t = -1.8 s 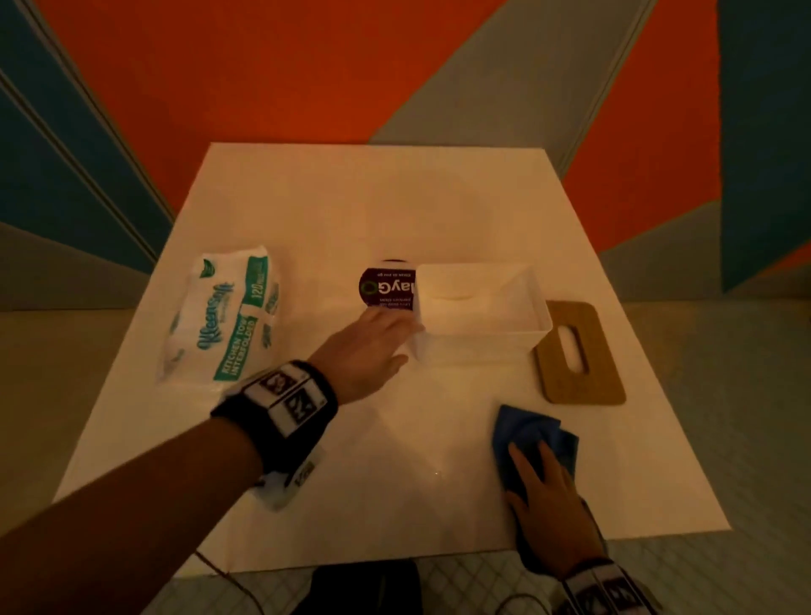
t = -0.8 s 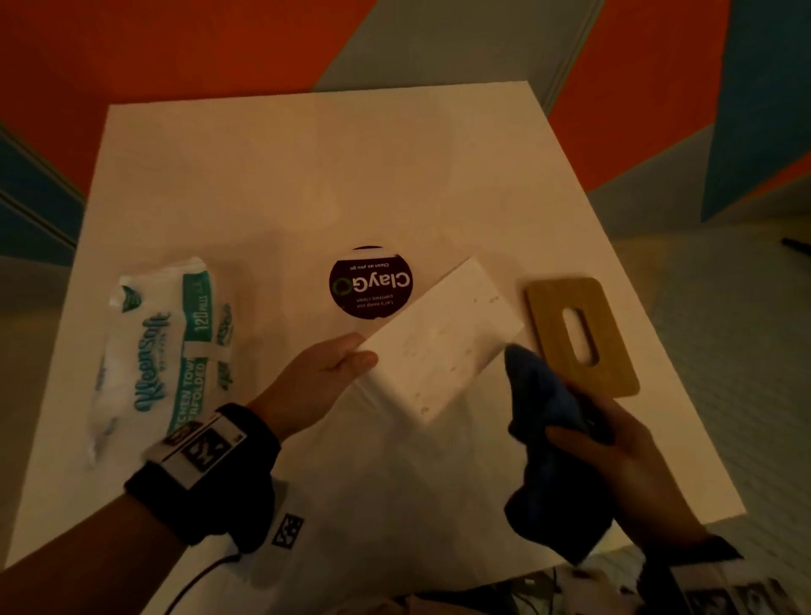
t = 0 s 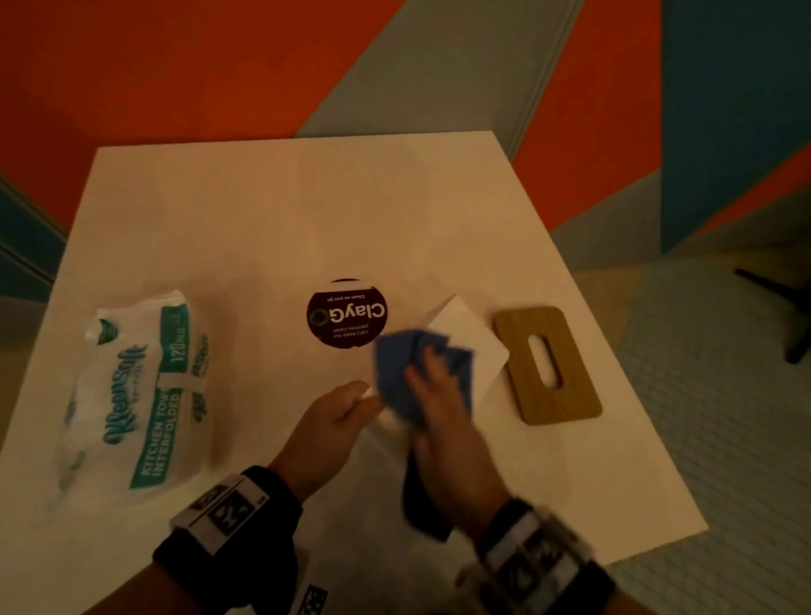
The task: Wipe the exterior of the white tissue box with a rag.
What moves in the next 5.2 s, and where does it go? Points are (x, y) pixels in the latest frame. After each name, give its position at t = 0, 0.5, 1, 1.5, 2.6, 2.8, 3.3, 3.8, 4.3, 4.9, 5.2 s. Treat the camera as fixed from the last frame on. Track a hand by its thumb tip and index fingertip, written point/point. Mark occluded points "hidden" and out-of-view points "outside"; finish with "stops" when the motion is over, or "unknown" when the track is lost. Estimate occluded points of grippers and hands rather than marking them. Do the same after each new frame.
white plastic tissue box: (446, 349) (430, 356) (447, 350) (442, 317) (459, 399) (466, 405) (453, 408) (443, 367) (454, 368) (455, 372) (448, 364)
blue rag: (422, 380) (473, 363) (505, 339) (424, 382) (526, 393) (540, 401) (522, 420) (483, 381) (504, 394) (506, 391) (499, 402)
left hand: (380, 390)/(390, 409) (378, 378)/(394, 391) (410, 378)/(423, 393) (376, 353)/(396, 363) (404, 423)/(407, 432) (414, 422)/(418, 422) (512, 368)/(508, 353) (471, 383)/(480, 377) (494, 411)/(490, 396) (497, 420)/(495, 403) (479, 398)/(487, 391)
right hand: (411, 420)/(401, 361) (482, 334)/(486, 297) (507, 336)/(514, 293) (436, 424)/(400, 381) (539, 359)/(523, 323) (556, 364)/(537, 326) (541, 422)/(547, 360) (514, 362)/(494, 309) (530, 357)/(507, 318) (521, 344)/(505, 314) (527, 447)/(505, 358)

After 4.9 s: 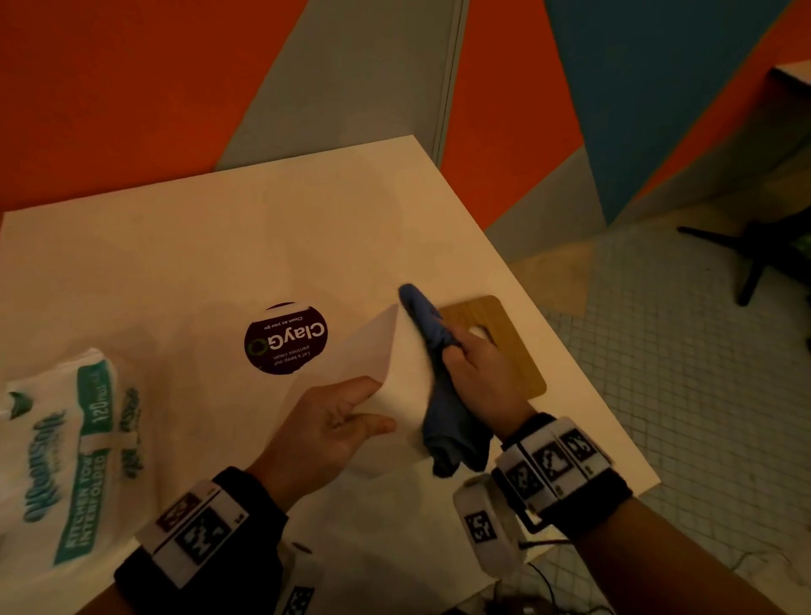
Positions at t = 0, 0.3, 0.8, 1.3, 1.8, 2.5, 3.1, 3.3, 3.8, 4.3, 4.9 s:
white plastic tissue box: (370, 380) (365, 373) (373, 382) (348, 399) (372, 320) (383, 381) (372, 381) (363, 386) (356, 391) (374, 358) (358, 365)
blue rag: (445, 387) (421, 400) (451, 426) (396, 346) (400, 384) (463, 380) (445, 372) (433, 381) (365, 346) (438, 340) (413, 331)
left hand: (403, 421)/(406, 404) (395, 402)/(394, 394) (390, 417)/(391, 402) (369, 342)/(367, 333) (365, 330)/(370, 302) (399, 384)/(393, 379) (378, 353)/(376, 321) (359, 352)/(380, 338) (374, 385)/(384, 362) (362, 422)/(380, 403) (350, 422)/(364, 402)
right hand: (439, 340)/(423, 313) (430, 442)/(408, 358) (453, 393)/(437, 358) (399, 393)/(392, 335) (436, 410)/(403, 360) (441, 347)/(436, 325) (442, 351)/(442, 318) (426, 352)/(420, 318) (394, 364)/(368, 332) (441, 348)/(433, 319) (418, 335)/(397, 310)

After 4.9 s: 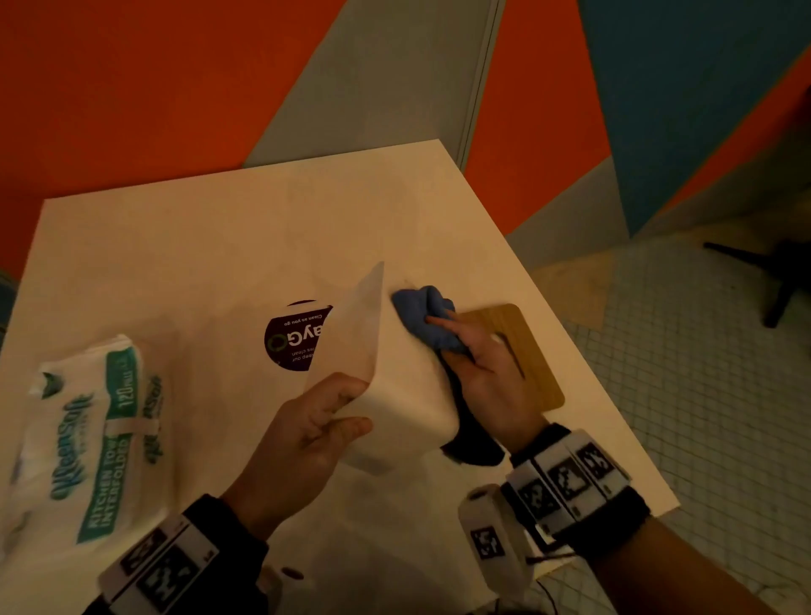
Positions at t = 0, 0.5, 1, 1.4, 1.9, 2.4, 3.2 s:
white plastic tissue box: (383, 368) (383, 388) (388, 351) (400, 352) (404, 377) (390, 367) (387, 360)
blue rag: (436, 336) (406, 320) (452, 416) (433, 400) (448, 304) (413, 299) (416, 362)
left hand: (373, 424)/(386, 405) (375, 423)/(388, 415) (381, 406)/(381, 392) (377, 378)/(395, 334) (396, 412)/(419, 364) (368, 401)/(390, 354) (348, 408)/(385, 356)
right hand: (440, 340)/(421, 315) (412, 333)/(394, 307) (459, 384)/(459, 337) (439, 439)/(421, 391) (458, 318)/(449, 282) (426, 322)/(407, 285) (438, 384)/(413, 352)

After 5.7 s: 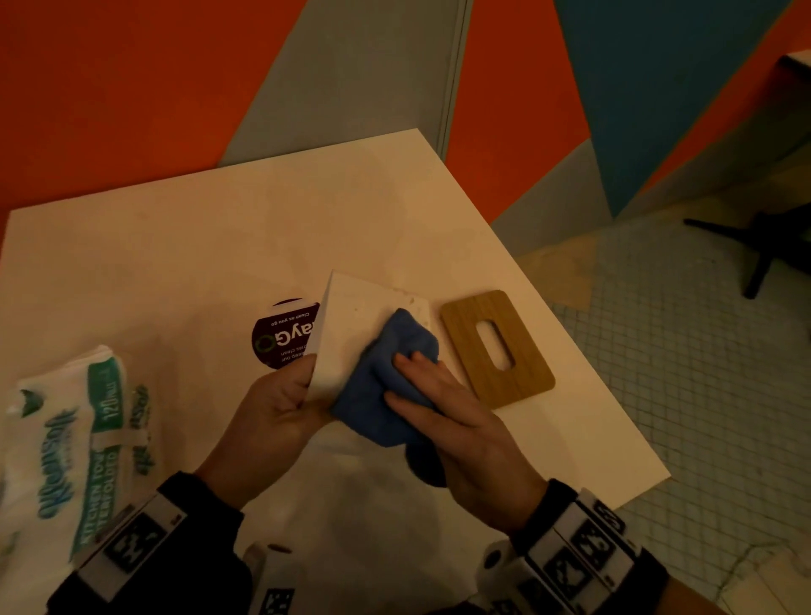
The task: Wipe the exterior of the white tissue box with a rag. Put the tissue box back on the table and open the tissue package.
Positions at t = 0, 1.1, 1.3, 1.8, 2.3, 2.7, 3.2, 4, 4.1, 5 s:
white plastic tissue box: (367, 345) (355, 371) (341, 384) (310, 379) (305, 389) (333, 393) (330, 357) (330, 364) (327, 356) (386, 362)
blue rag: (387, 383) (397, 311) (358, 333) (371, 355) (416, 388) (413, 395) (318, 358) (422, 430) (455, 476) (493, 555)
left hand: (372, 407)/(379, 372) (377, 431)/(379, 432) (378, 431)/(354, 436) (351, 431)/(320, 451) (338, 441)/(350, 431) (355, 363)/(330, 362) (357, 414)/(351, 415) (333, 430)/(349, 420) (333, 429)/(359, 423) (316, 391)/(342, 400)
right hand: (427, 427)/(389, 377) (408, 334)/(392, 294) (362, 368)/(341, 327) (364, 392)/(347, 342) (398, 330)/(379, 312) (403, 345)/(391, 307) (322, 387)/(300, 359) (411, 417)/(389, 385) (438, 449)/(415, 426) (471, 361)/(453, 325)

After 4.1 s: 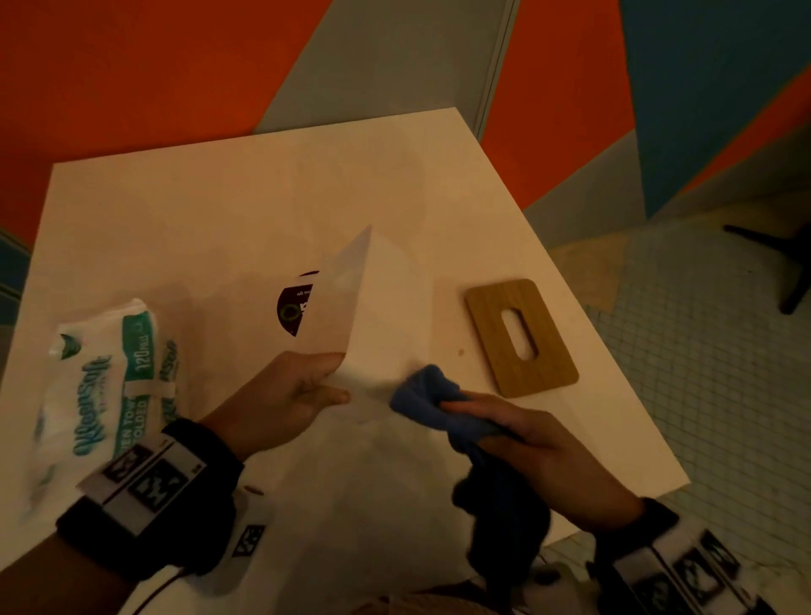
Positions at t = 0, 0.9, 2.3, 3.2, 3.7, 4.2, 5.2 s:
white plastic tissue box: (361, 323) (411, 340) (382, 347) stops
blue rag: (475, 457) (419, 494) stops
white and teal tissue package: (108, 396) (108, 396) outside outside outside outside outside
left hand: (358, 398)/(385, 394) (339, 362)/(363, 374) (149, 409)/(154, 390) (67, 453)/(47, 394) outside outside outside
right hand: (463, 427)/(441, 402) (496, 346)/(480, 310) (310, 342)/(295, 333) (23, 383)/(37, 389) outside (1, 345)/(18, 338) (141, 559)/(119, 519)

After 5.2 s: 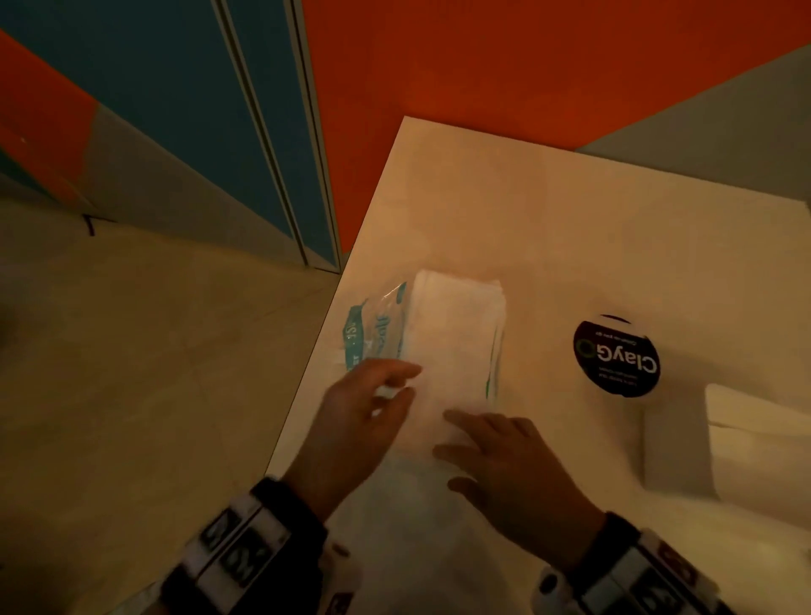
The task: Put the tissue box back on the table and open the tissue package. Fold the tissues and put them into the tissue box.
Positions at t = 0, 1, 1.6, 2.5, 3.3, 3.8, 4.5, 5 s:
white and teal tissue package: (431, 355) (432, 366) (430, 368) (444, 366) stops
stack of white tissues: (450, 355) (458, 357) (460, 362) (449, 361) (455, 311) (550, 408) outside outside
left hand: (415, 388)/(429, 372) (433, 351)/(428, 318) (433, 347)/(429, 314) (427, 329)/(436, 300) (420, 280)/(434, 246) (476, 317)/(474, 303) (755, 406)/(753, 321) (754, 431)/(777, 420)
right hand: (456, 532)/(443, 480) (438, 514)/(430, 468) (440, 498)/(428, 461) (484, 339)/(522, 307) (543, 402)/(501, 324) (606, 443)/(588, 382) outside outside

